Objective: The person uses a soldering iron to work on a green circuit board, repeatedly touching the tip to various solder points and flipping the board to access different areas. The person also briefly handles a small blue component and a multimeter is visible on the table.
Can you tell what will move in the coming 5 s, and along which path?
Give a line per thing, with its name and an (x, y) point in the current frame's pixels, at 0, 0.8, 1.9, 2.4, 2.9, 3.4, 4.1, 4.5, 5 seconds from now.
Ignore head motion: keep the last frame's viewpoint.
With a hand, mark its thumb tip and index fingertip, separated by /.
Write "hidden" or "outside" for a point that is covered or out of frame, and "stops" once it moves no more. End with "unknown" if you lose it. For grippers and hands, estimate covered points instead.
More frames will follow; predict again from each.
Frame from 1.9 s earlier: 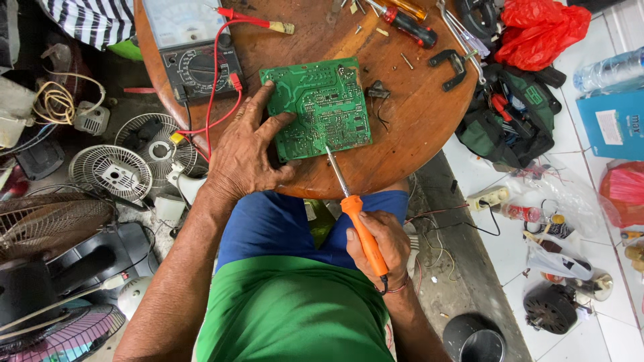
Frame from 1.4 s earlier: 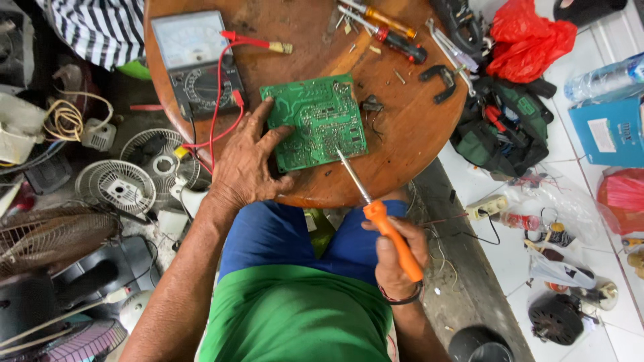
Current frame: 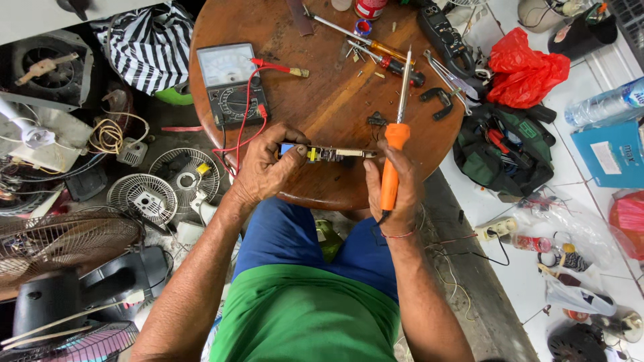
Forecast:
orange-handled soldering iron: (397, 134) (391, 139) (369, 201) (368, 197) (376, 171) (386, 184) (424, 211) (428, 217) (387, 224)
green circuit board: (326, 153) (331, 148) (318, 169) (316, 166) (314, 164) (311, 163) (322, 163) (314, 144) (309, 141)
left hand: (304, 148)/(307, 144) (329, 159)/(298, 123) (313, 193)/(293, 184) (312, 189)/(293, 181) (308, 194)/(268, 166) (299, 182)/(276, 175) (309, 186)/(302, 183) (305, 171)/(302, 157) (305, 169)/(298, 150)
right hand: (366, 162)/(388, 149) (366, 168)/(380, 154) (352, 225)/(361, 216) (349, 222)/(360, 211) (351, 194)/(366, 180) (373, 222)/(388, 193) (461, 249)/(440, 218) (438, 255)/(439, 228) (384, 248)/(397, 233)

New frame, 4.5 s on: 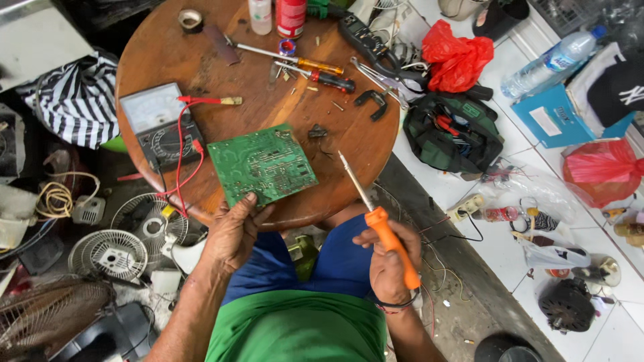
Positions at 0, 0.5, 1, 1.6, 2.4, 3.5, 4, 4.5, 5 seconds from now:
orange-handled soldering iron: (376, 217) (340, 232) (347, 214) (393, 217) (359, 227) (313, 231) (306, 228) (302, 219) (321, 219)
small red and blue solder wire spool: (288, 47) (288, 47) (288, 47) (263, 106) (217, 214) (224, 226) (227, 223) (247, 248) (250, 254)
left hand: (252, 197)/(247, 183) (253, 194)/(243, 177) (250, 199)/(221, 192) (291, 46)/(287, 46) (202, 196)/(224, 200) (242, 209)/(241, 206) (243, 207)/(243, 200) (270, 242)/(271, 245) (274, 249)/(278, 249)
right hand: (391, 253)/(389, 225) (342, 257)/(352, 239) (346, 240)/(357, 223) (391, 242)/(406, 226) (358, 251)/(370, 235) (317, 253)/(324, 236) (312, 249)/(318, 233) (300, 247)/(306, 235) (313, 249)/(325, 237)

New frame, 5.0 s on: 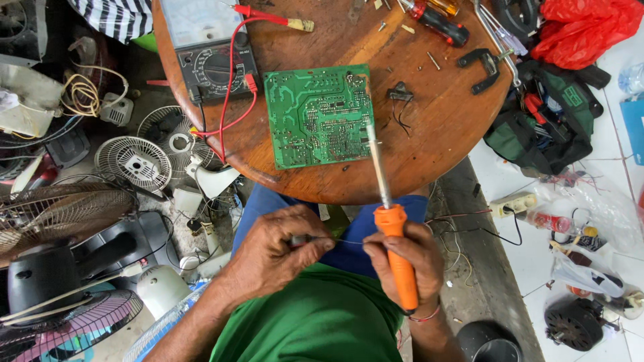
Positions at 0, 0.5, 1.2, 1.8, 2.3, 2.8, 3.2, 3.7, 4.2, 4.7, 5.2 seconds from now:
orange-handled soldering iron: (389, 217) (370, 227) (362, 215) stops
small red and blue solder wire spool: (299, 241) (269, 183) (272, 175) stops
left hand: (331, 247)/(333, 244) (289, 175)/(289, 171) (292, 168)/(291, 166) (295, 167)/(291, 166) (295, 167)/(293, 166) stops
right hand: (369, 248)/(391, 242) (372, 260)/(389, 239) (364, 245)/(377, 228) stops

